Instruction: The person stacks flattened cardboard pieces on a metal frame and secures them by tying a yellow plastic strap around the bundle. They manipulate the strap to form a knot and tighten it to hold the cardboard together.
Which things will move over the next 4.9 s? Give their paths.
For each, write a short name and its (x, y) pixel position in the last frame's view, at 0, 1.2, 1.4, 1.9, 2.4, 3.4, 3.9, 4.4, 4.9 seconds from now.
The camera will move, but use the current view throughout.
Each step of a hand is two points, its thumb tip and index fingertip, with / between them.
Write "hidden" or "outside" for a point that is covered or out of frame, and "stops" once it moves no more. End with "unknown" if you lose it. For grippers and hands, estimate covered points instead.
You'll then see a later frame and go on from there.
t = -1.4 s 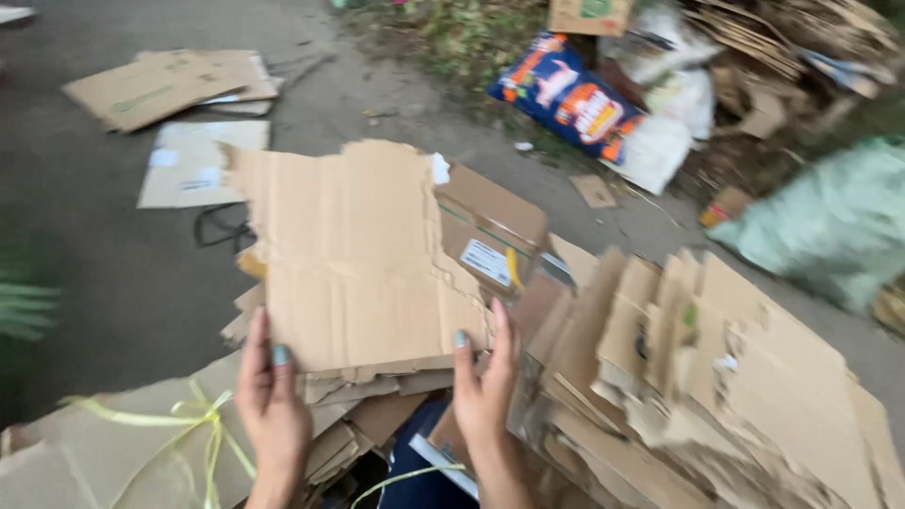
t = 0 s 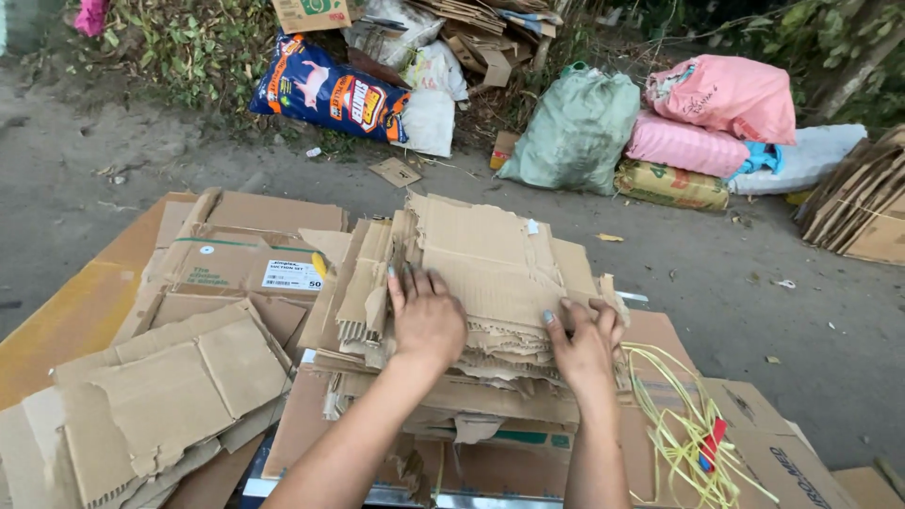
torn cardboard piece with white sticker scrap: (488, 262) (492, 273) (508, 272) (515, 269) (528, 267) stops
small brown cardboard piece with one fold: (177, 385) (177, 385) (177, 385) (177, 385) (177, 385) (210, 389) (207, 386) (174, 421) (121, 421)
left hand: (456, 302)/(432, 273) (447, 322)/(435, 288) (460, 325)/(443, 298) (494, 322)/(468, 284) (352, 392)/(364, 375) (202, 486)/(150, 473) (209, 478)/(157, 467) (162, 481)/(97, 498) (84, 508)/outside
right hand: (549, 314)/(561, 302) (564, 324)/(572, 308) (574, 327)/(584, 313) (582, 329)/(593, 316) (536, 428)/(531, 417) (262, 424)/(286, 387) (267, 415)/(305, 385) (263, 412)/(288, 384) (219, 417)/(223, 386)

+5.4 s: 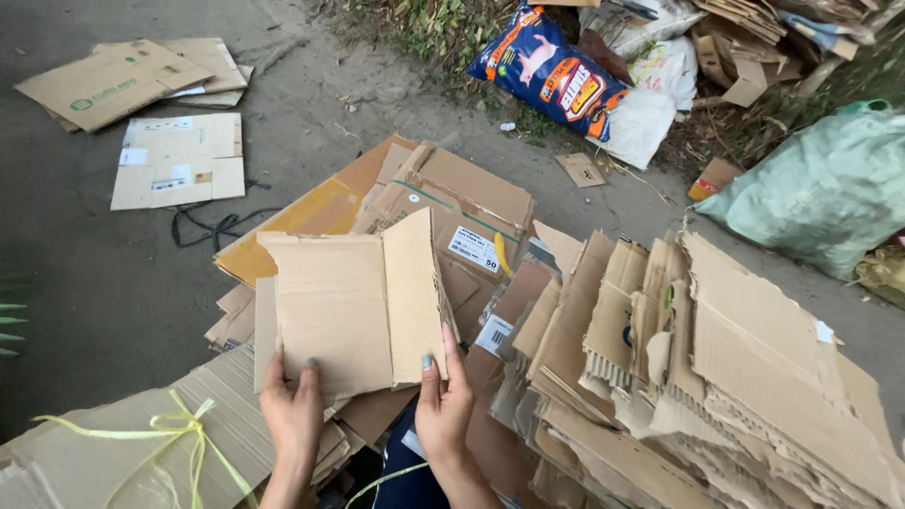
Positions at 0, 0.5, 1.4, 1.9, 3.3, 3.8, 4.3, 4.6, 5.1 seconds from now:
small brown cardboard piece with one fold: (356, 307) (378, 307) (401, 308) (440, 314) outside (833, 365) (782, 339) (742, 336) (726, 330)
left hand: (309, 370)/(282, 350) (317, 372)/(292, 340) (322, 382)/(293, 341) (346, 395)/(309, 338) (758, 377)/(784, 305) (744, 351)/(757, 296) (716, 322)/(722, 281) (675, 325)/(673, 291) (668, 335)/(649, 303)
right hand: (427, 364)/(445, 326) (450, 388)/(479, 343) (488, 414)/(526, 365) (546, 435)/(593, 383) outside outside (869, 442)/outside (834, 436)/(856, 421) (827, 445)/(839, 430)

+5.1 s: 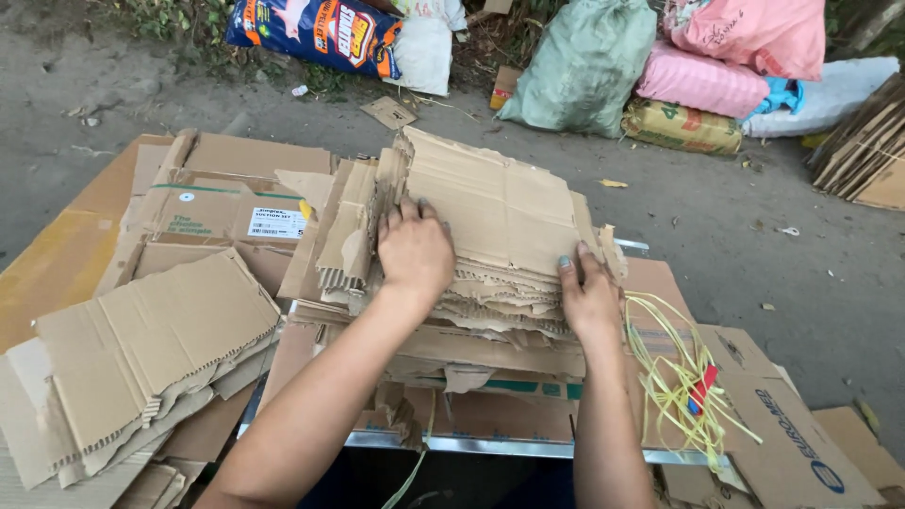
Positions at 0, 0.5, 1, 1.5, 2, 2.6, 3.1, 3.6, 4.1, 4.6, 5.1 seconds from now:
small brown cardboard piece with one fold: (488, 205) (487, 205) (515, 212) stops
creased brown cardboard piece with ragged corrugated edge: (156, 344) (156, 344) (156, 344) (156, 344) (157, 334) (183, 333) (183, 335) (156, 358) (143, 355) (121, 330) (87, 311)
left hand: (442, 227)/(421, 206) (449, 228)/(424, 210) (400, 336)/(406, 294) (174, 426)/(179, 412) (162, 450)/(120, 435) (166, 445)/(96, 447) (170, 445)/(103, 450) (95, 462)/(11, 474) (70, 473)/(9, 484) (39, 481)/outside outside
right hand: (568, 262)/(580, 249) (562, 260)/(572, 249) (553, 293)/(580, 256) (244, 436)/(216, 422) (225, 392)/(220, 349) (273, 348)/(303, 311) (269, 341)/(305, 312) (272, 337)/(293, 322) (263, 328)/(274, 309) (243, 318)/(262, 277) (255, 319)/(276, 261)

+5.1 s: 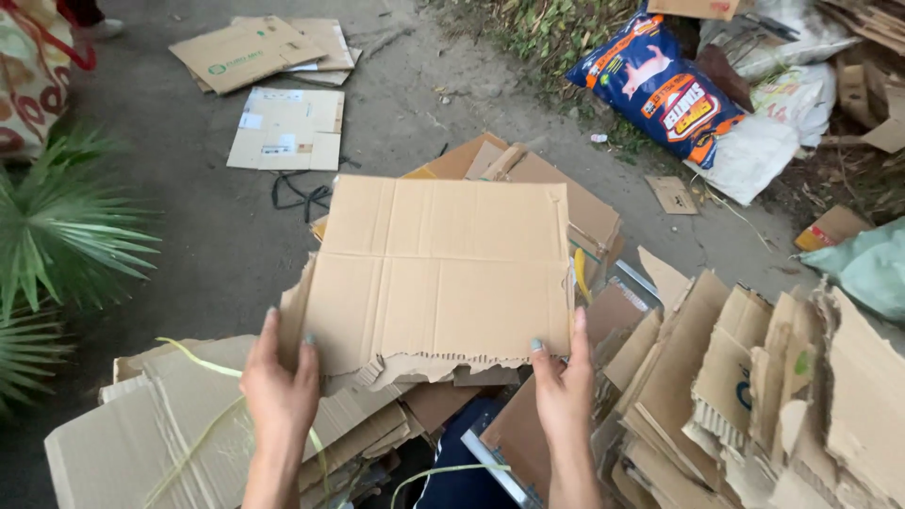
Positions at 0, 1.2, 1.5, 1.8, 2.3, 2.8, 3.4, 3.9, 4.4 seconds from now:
creased brown cardboard piece with ragged corrugated edge: (441, 276) outside outside outside (883, 384) (896, 400) stops
left hand: (306, 349)/(270, 314) outside (899, 365)/outside (781, 357)/(776, 305) (779, 375)/(747, 317) (808, 390)/(782, 333) (567, 351)/(572, 308) (398, 334)/(385, 302) (384, 358)/(356, 328)
right hand: (539, 353)/(579, 313) outside outside outside outside outside outside (494, 382)/(495, 345) (473, 344)/(506, 329)

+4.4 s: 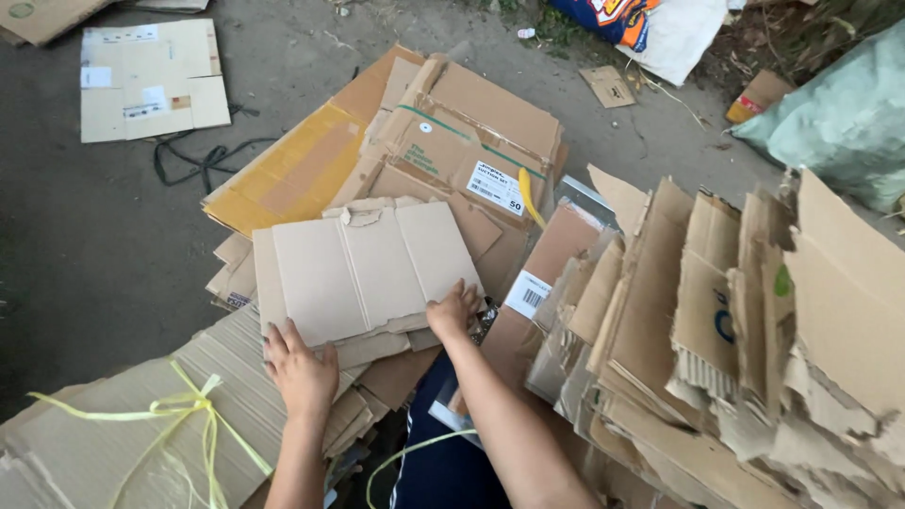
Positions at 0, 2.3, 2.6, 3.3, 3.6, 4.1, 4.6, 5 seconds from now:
pale gray cardboard piece with notched tab: (375, 271) (429, 173) (786, 186) outside (851, 305) (817, 302) (815, 293) (835, 295)
right hand: (429, 304)/(462, 280) (564, 303)/(661, 254) outside outside outside outside outside outside

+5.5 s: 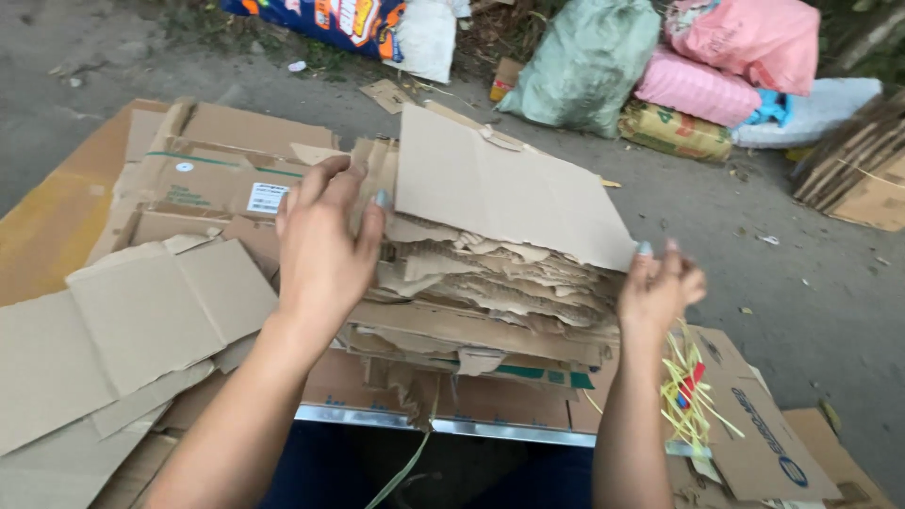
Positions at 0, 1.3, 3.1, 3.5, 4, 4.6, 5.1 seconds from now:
beige three-panel cardboard piece: (141, 322) (146, 320) (182, 109) (530, 87) (514, 188) (506, 190) (500, 191)
left hand: (375, 206)/(365, 169) (69, 418)/outside outside (338, 93)/(346, 51) (386, 171)/(378, 163) (379, 179)/(371, 156) (212, 238)/(211, 218)
right hand: (642, 250)/(669, 242) (247, 332)/(280, 302) (427, 217)/(455, 169) (737, 204)/(755, 176) (658, 269)/(665, 245) (655, 266)/(658, 252) (524, 355)/(531, 342)

